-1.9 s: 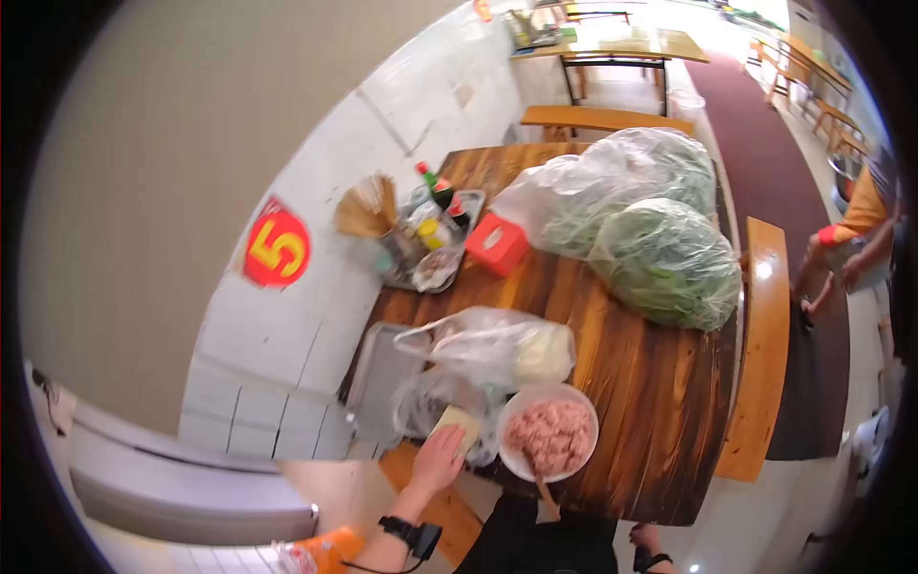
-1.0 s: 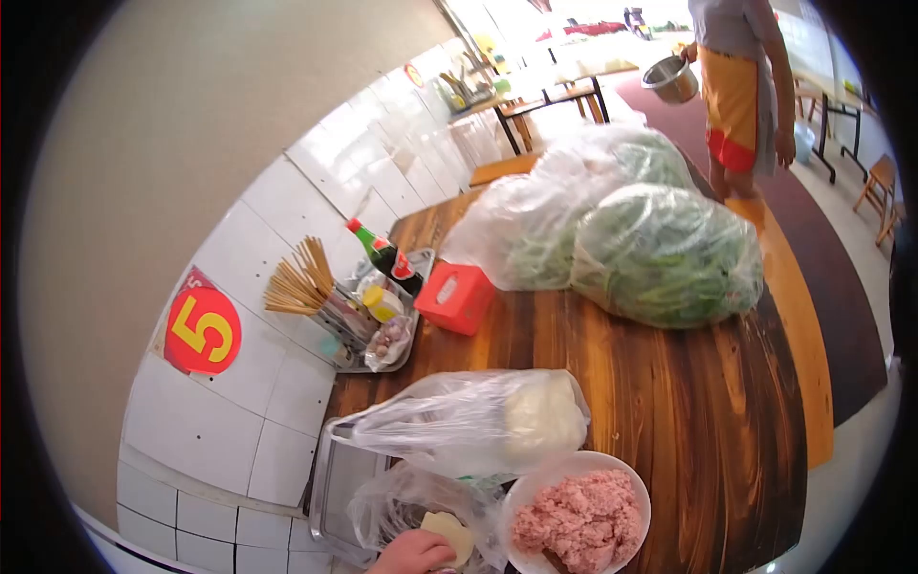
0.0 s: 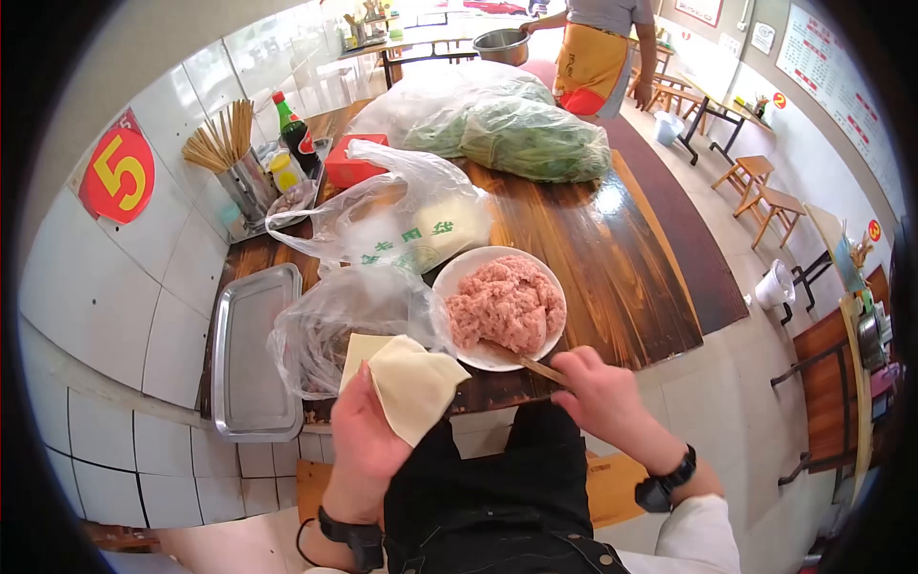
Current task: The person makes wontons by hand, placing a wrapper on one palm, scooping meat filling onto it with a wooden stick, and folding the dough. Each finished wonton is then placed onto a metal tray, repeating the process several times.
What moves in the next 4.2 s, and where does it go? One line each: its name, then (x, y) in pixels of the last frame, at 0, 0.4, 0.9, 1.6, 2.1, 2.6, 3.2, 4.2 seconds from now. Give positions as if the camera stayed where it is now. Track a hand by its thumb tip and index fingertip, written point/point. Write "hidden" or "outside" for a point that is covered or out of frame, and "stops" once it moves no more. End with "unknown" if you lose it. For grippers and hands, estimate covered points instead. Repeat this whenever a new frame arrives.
flat wooden stick: (534, 366) (563, 343) (533, 374) (551, 363) (539, 350) (510, 387) (525, 389) (550, 315)
wonton wrapper: (415, 385) (476, 433) (488, 427) (483, 418) (478, 399) (482, 393) (475, 397) (498, 371)
left hand: (361, 361)/(400, 344) (446, 419)/(479, 398) (463, 422)/(490, 402) (460, 412)/(481, 394) (456, 389)/(476, 374) (452, 375)/(478, 361) (444, 387)/(471, 369) (462, 367)/(484, 337)
right hand: (563, 382)/(570, 365) (584, 361)/(588, 364) (573, 395)/(565, 381) (586, 375)/(577, 370) (567, 364)/(572, 365) (554, 407)/(543, 400) (564, 410)/(566, 402) (532, 360)/(526, 359)

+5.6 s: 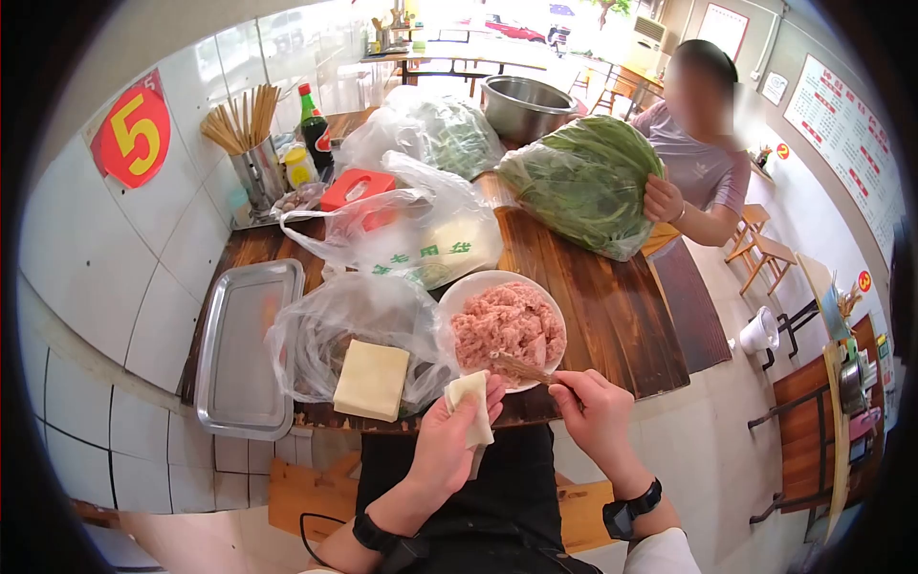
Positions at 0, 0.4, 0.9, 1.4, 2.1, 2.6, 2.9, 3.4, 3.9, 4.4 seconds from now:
flat wooden stick: (528, 372) (511, 381) (520, 388) (507, 395) (525, 369) (508, 357) (470, 378) (471, 405) (527, 382) (533, 376)
wonton wrapper: (469, 406) (467, 404) (475, 405) (474, 400) (481, 391) (474, 388) (484, 393) (495, 396) (506, 399) (531, 366)
left hand: (473, 392)/(485, 374) (471, 396)/(481, 378) (474, 390)/(489, 374) (474, 387)/(485, 370) (470, 379)/(481, 359) (465, 382)/(478, 383) (486, 396)/(487, 385) (502, 394)/(508, 371) (517, 402)/(517, 373) (538, 369)/(529, 342)
right hand: (551, 390)/(559, 383) (544, 402)/(551, 395) (557, 403)/(557, 405) (546, 403)/(551, 411) (493, 411)/(499, 405) (512, 388)/(512, 382) (510, 392)/(517, 386) (519, 391)/(513, 380) (535, 397)/(545, 383) (561, 370)/(566, 354)

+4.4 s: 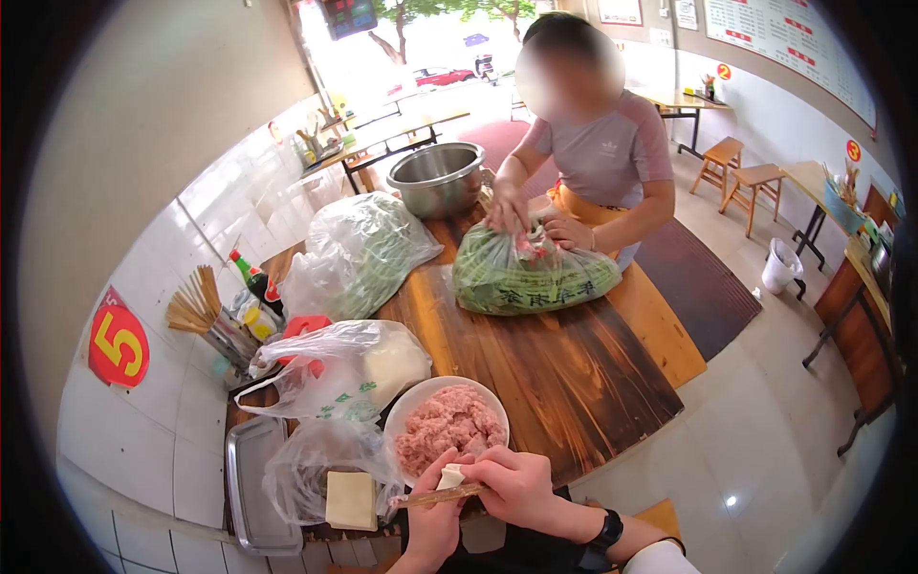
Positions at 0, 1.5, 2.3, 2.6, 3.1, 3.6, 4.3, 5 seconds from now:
flat wooden stick: (436, 495) (466, 495) (444, 496) (473, 486) (464, 490) (473, 491) (457, 504) (441, 517)
wonton wrapper: (450, 478) (269, 427) (262, 429) stops
wonton wrapper: hidden (356, 495) (356, 495) (356, 494) (353, 494) (347, 496) (453, 510) (437, 507)
left hand: (456, 480)/(450, 453) (265, 429)/(263, 419) (354, 517)/(347, 513) (345, 509)/(344, 507) (322, 491)/(325, 490) (310, 502)/(322, 484) (415, 501)/(436, 488) (394, 503)/(422, 489)
right hand: (471, 481)/(465, 469) (465, 498)/(462, 490) (484, 507)/(482, 505) (498, 496)/(491, 494) (488, 493)/(486, 494) (506, 496)/(504, 502) (494, 512)/(485, 511) (488, 523)/(474, 523)

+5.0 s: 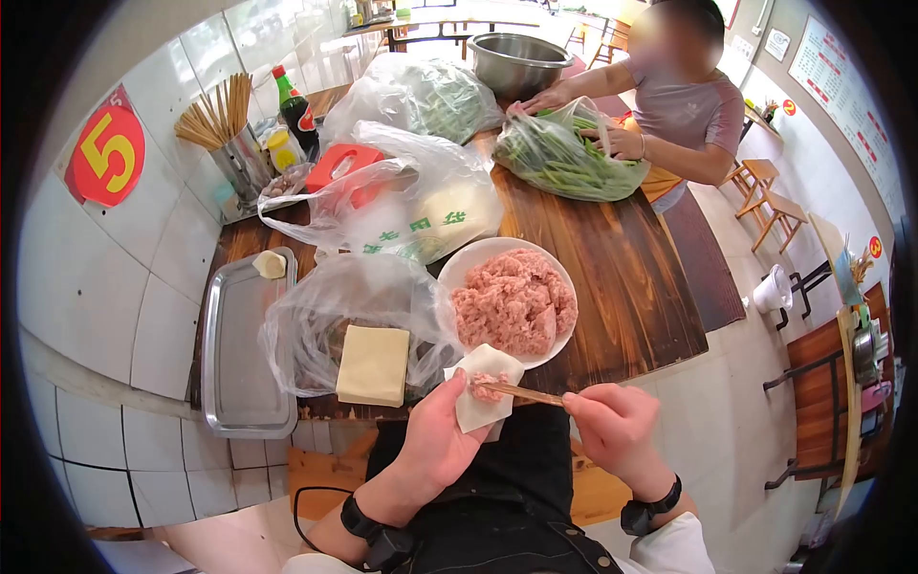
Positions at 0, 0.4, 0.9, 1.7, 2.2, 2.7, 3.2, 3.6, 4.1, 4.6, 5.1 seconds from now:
flat wooden stick: (525, 393) (557, 376) (549, 350) (555, 319) (546, 330) (447, 390) (568, 338) (504, 407) (527, 401) (545, 331) (549, 335)
wonton wrapper: (483, 387) (484, 378) (479, 367) (488, 362) (488, 368) (486, 356) (491, 393) (461, 389) (468, 388) (486, 395) (485, 392)
left hand: (458, 371)/(488, 359) (460, 362)/(492, 348) (454, 355)/(483, 337) (453, 352)/(480, 322) (462, 358)/(483, 334) (467, 359)/(496, 337) (454, 375)/(486, 360) (430, 373)/(459, 349) (441, 372)/(472, 349) (468, 382)/(490, 353) (467, 382)/(488, 360)
right hand: (579, 404)/(571, 402) (599, 391)/(598, 386) (585, 377)/(588, 368) (574, 358)/(571, 355) (524, 366)/(526, 360) (485, 395)/(487, 383) (536, 376)/(534, 378) (552, 412)/(554, 410) (571, 409)/(575, 414) (533, 374)/(529, 375) (533, 379)/(524, 371)

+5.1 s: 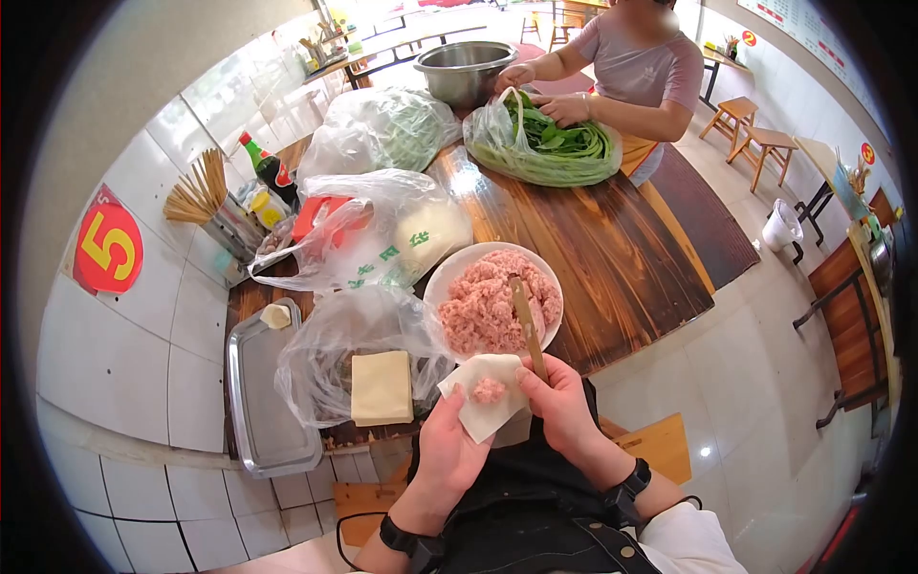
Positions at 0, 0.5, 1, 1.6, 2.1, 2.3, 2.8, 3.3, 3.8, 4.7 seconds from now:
flat wooden stick: (528, 327) (472, 392) (449, 418) (511, 356) (495, 356) (522, 350) (435, 396) (419, 396) (449, 341) (507, 357)
wonton wrapper: (486, 393) (477, 383) (460, 396) (467, 405) (457, 394) (464, 401) (468, 392) (460, 381) (453, 402) (272, 326)
left hand: (458, 386)/(477, 363) (464, 381)/(484, 353) (449, 383)/(472, 359) (459, 387)/(475, 366) (439, 379)/(452, 358) (434, 383)/(448, 375) (465, 388)/(472, 386) (467, 397)/(465, 372) (440, 406)/(438, 371) (277, 334)/(269, 317)
right hand: (520, 372)/(512, 366) (499, 394)/(500, 381) (482, 422)/(479, 398) (542, 366)/(549, 359) (478, 407)/(487, 397) (488, 394)/(491, 389) (486, 395)/(489, 389) (476, 381)/(475, 376) (463, 397)/(476, 380) (518, 392)/(527, 393)

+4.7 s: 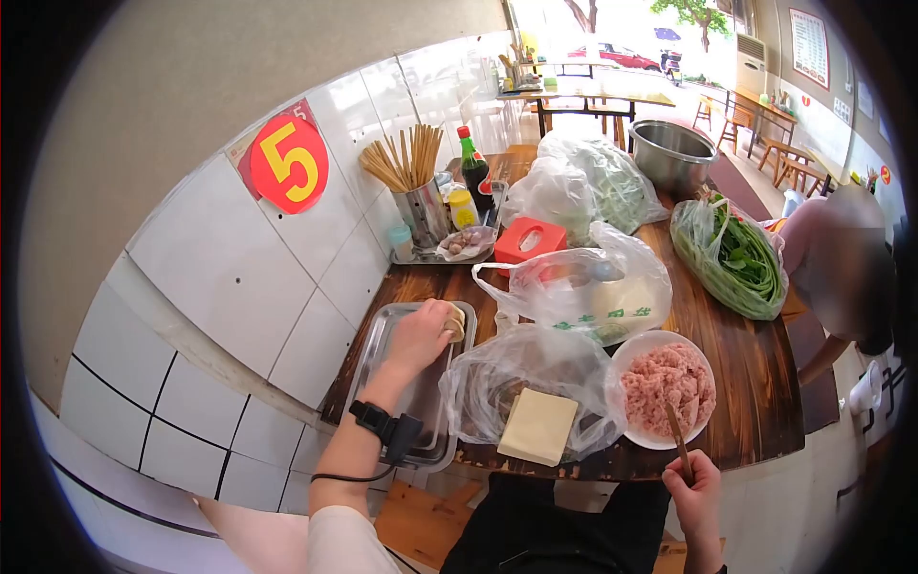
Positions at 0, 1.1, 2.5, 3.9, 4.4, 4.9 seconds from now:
flat wooden stick: (677, 439) (687, 444) (702, 422) (704, 449) stops
wonton wrapper: (538, 425) (538, 425) (550, 479) (647, 485) (606, 512) (632, 491)
left hand: (450, 334)/(450, 315) (550, 451)/(552, 432) (562, 437)/(594, 445) (638, 479)/(663, 473) (626, 487)/(653, 477) (621, 485)/(637, 474)
right hand: (667, 471)/(674, 474) (712, 456)/(708, 450) (714, 445)/(714, 443) (687, 500)/(685, 497) (649, 512)/(651, 511) (680, 484)/(693, 469)

